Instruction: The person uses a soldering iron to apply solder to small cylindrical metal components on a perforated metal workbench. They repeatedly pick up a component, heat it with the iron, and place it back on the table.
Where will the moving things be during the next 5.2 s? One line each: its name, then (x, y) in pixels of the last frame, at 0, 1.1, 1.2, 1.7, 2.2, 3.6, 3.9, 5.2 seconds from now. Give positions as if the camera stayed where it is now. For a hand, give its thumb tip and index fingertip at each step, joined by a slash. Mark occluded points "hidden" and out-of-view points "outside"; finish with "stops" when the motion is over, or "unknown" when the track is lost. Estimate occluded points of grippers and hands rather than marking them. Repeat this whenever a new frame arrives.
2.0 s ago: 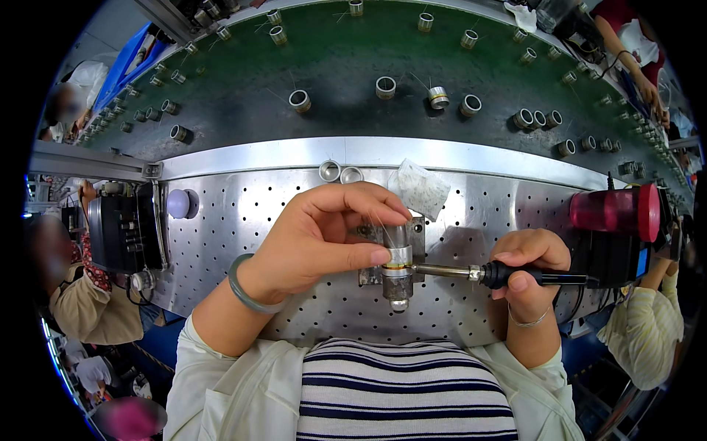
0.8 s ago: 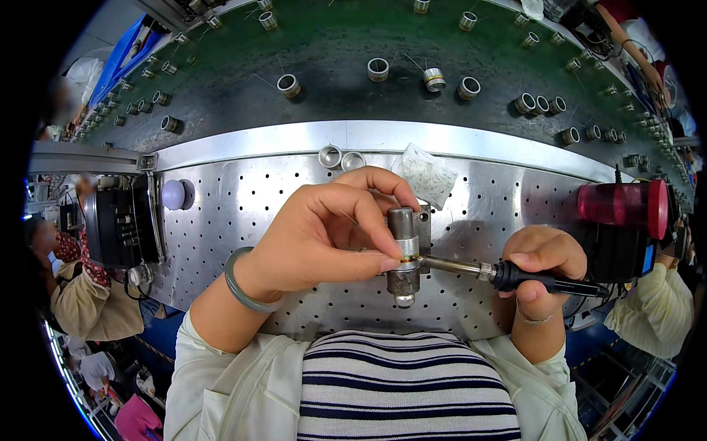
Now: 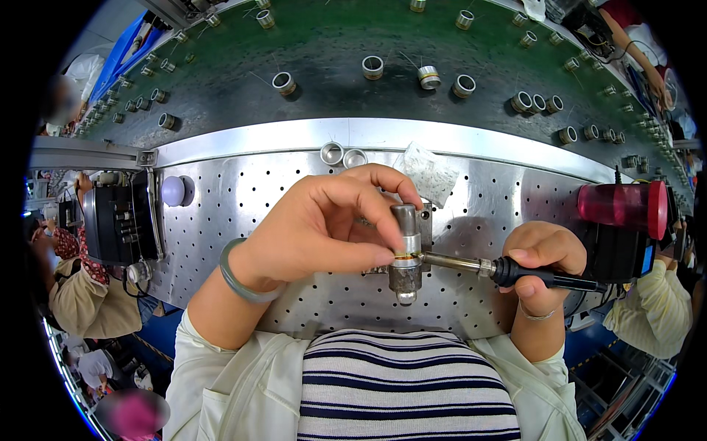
soldering iron: (507, 271) (523, 261) (516, 263) (516, 261) (512, 260) (531, 257) (543, 248) (535, 240)
metal cylinder with yellow band: (407, 250) (415, 249) (416, 249) (417, 249) (417, 248) (414, 243) (334, 95) (176, 78)
metal cylinder with yellow band: (331, 153) (331, 153) (331, 153) (331, 153) (331, 153) (331, 153) (331, 153) (404, 197)
left hand: (386, 262)/(398, 236) (405, 248)/(427, 172) (409, 262)/(428, 186) (412, 265)/(427, 189) (415, 262)/(429, 186) (408, 249)/(432, 177) (330, 110)/(336, 67) (385, 200)/(382, 191)
right hand: (506, 288)/(518, 256) (535, 273)/(537, 247) (525, 278)/(529, 248) (527, 269)/(529, 244) (521, 271)/(525, 244) (549, 267)/(544, 242) (565, 255)/(555, 236) (552, 245)/(547, 228)

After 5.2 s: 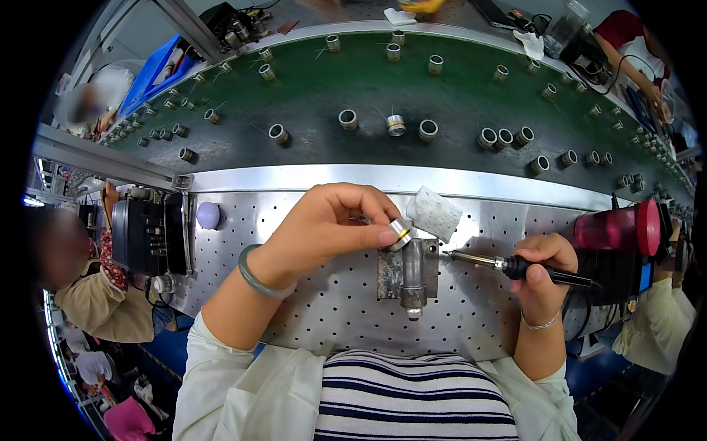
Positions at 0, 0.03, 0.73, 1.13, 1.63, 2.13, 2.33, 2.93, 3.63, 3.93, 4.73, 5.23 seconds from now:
soldering iron: (515, 267) (515, 267) (510, 281) (501, 286) (502, 288) (501, 287) (500, 287) (500, 289) (512, 279) (506, 279) (503, 284) (509, 281)
metal cylinder with yellow band: (400, 233) (406, 232) (416, 274) (416, 271) (416, 271) (416, 270) (416, 270) (416, 268) (420, 269) stops
left hand: (386, 235)/(383, 228) (394, 236)/(391, 228) (410, 272)/(429, 235) (409, 280)/(418, 249) (406, 287)/(403, 272) (407, 288)/(404, 273) (407, 288)/(404, 273) (415, 265)/(437, 218) (410, 275)/(431, 210) (411, 276)/(430, 213) (412, 274)/(431, 211) (419, 272)/(432, 209)
right hand: (529, 270)/(527, 256) (529, 269)/(527, 256) (522, 285)/(522, 268) (511, 293)/(513, 273) (510, 297)/(513, 275) (506, 298)/(510, 272) (506, 298)/(510, 274) (502, 302)/(510, 276) (524, 286)/(524, 267) (515, 288)/(517, 267) (507, 297)/(514, 271) (515, 295)/(520, 271)

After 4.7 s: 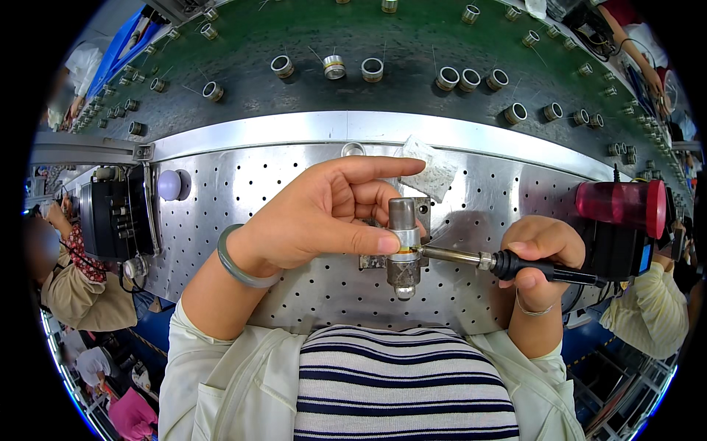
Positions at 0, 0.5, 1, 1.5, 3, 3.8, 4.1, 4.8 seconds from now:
soldering iron: (505, 265) (512, 262) (527, 253) (528, 230) (535, 236) (536, 236) (529, 248) (518, 260)
metal cylinder with yellow band: (404, 245) (405, 243) (406, 234) (170, 65) (175, 75) stops
metal cylinder with yellow band: (282, 66) (282, 66) (282, 66) (282, 66) (276, 99) (415, 191) (422, 241) (428, 242)
left hand: (394, 252)/(416, 169) (403, 250)/(417, 167) (396, 232)/(419, 155) (189, 65)/(180, 59) (286, 108)/(281, 89) (405, 194)/(424, 169) (419, 251)/(443, 200) (416, 257)/(417, 240)
right hand: (509, 281)/(518, 250) (519, 279)/(525, 250) (544, 262)/(541, 235) (549, 233)/(540, 217) (552, 237)/(546, 224) (552, 237)/(544, 222) (545, 251)/(541, 235) (525, 273)/(530, 245)

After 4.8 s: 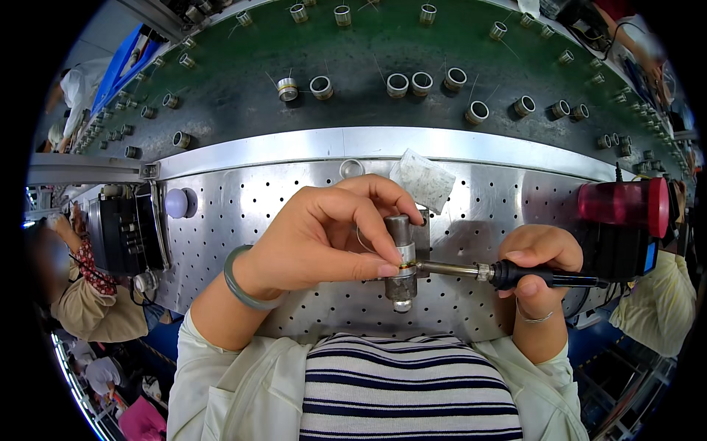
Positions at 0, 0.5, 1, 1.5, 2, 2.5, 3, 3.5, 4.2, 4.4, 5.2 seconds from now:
soldering iron: (504, 275) (501, 273) (500, 276) (523, 265) (510, 266) (511, 270) (512, 272) (517, 273) (517, 272) (516, 271) (521, 268)
metal cylinder with yellow band: (402, 261) (404, 261) (402, 260) (404, 257) (410, 258) (416, 257) (417, 257) (420, 257) (422, 255) (424, 254) (428, 254)
left hand: (392, 276)/(390, 259) (390, 277)/(391, 259) (399, 257)/(424, 193) (400, 261)/(425, 184) (403, 270)/(425, 194) (409, 271)/(430, 192) (412, 269)/(434, 192) (417, 266)/(435, 192) (418, 265)/(436, 191) (420, 264)/(438, 191) (431, 262)/(439, 185)
right hand: (511, 288)/(516, 258) (506, 288)/(513, 260) (503, 292)/(511, 262) (535, 275)/(536, 251) (517, 278)/(521, 251) (517, 284)/(522, 255) (511, 287)/(522, 257) (519, 290)/(528, 257) (518, 289)/(527, 257) (516, 288)/(527, 256) (524, 284)/(532, 254)

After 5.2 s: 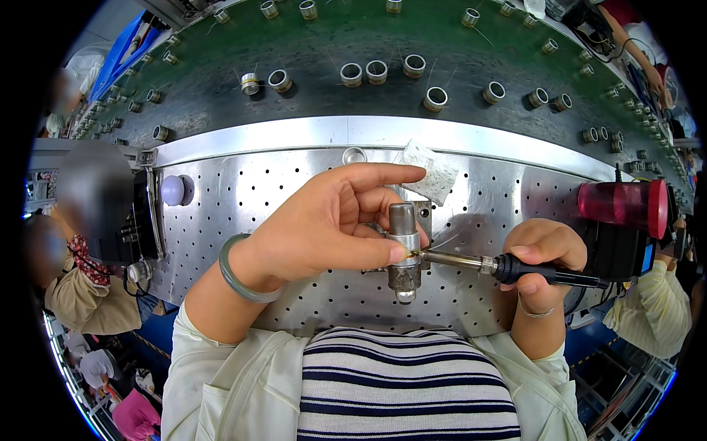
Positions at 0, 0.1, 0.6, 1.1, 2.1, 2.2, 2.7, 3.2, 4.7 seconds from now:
soldering iron: (507, 268) (506, 268) (544, 237) (528, 217) (526, 219) (538, 225) (528, 210) hidden (536, 261)
metal cylinder with yellow band: (405, 249) (408, 249) (349, 120) (162, 81) stops
metal cylinder with yellow band: (279, 82) (279, 82) (279, 82) (279, 82) (267, 93) (321, 104) (432, 198) (429, 219) (417, 241)
left hand: (406, 258)/(421, 177) (408, 257)/(423, 177) (341, 135)/(351, 79) (188, 70)/(175, 60) (279, 94)/(269, 76) (320, 110)/(317, 83) (422, 220)/(444, 190) (426, 227)/(444, 203) (407, 244)/(431, 194)
right hand: (510, 286)/(519, 253) (509, 285)/(518, 253) (566, 240)/(555, 227) (547, 216)/(539, 208) (550, 220)/(542, 211) (559, 225)/(549, 217) (559, 214)/(555, 220) (564, 212)/(556, 229) (548, 265)/(547, 246)

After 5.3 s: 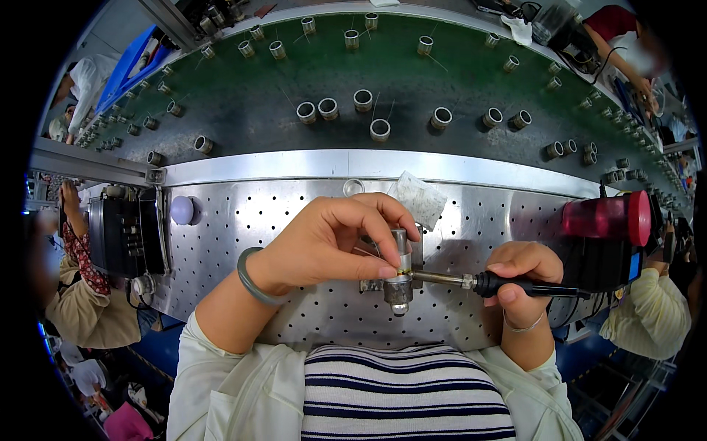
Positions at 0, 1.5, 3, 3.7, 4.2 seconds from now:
soldering iron: (487, 283) (499, 283) (500, 279) stops
metal cylinder with yellow band: (400, 270) (407, 269) (411, 267) stops
left hand: (390, 278)/(392, 262) (403, 276)/(429, 209) (407, 276)/(426, 206) (412, 276)/(428, 205) (415, 272)/(430, 203)
right hand: (492, 296)/(499, 272) (504, 292)/(509, 272) (505, 292)/(511, 266) (503, 292)/(510, 268) (509, 292)/(515, 266)

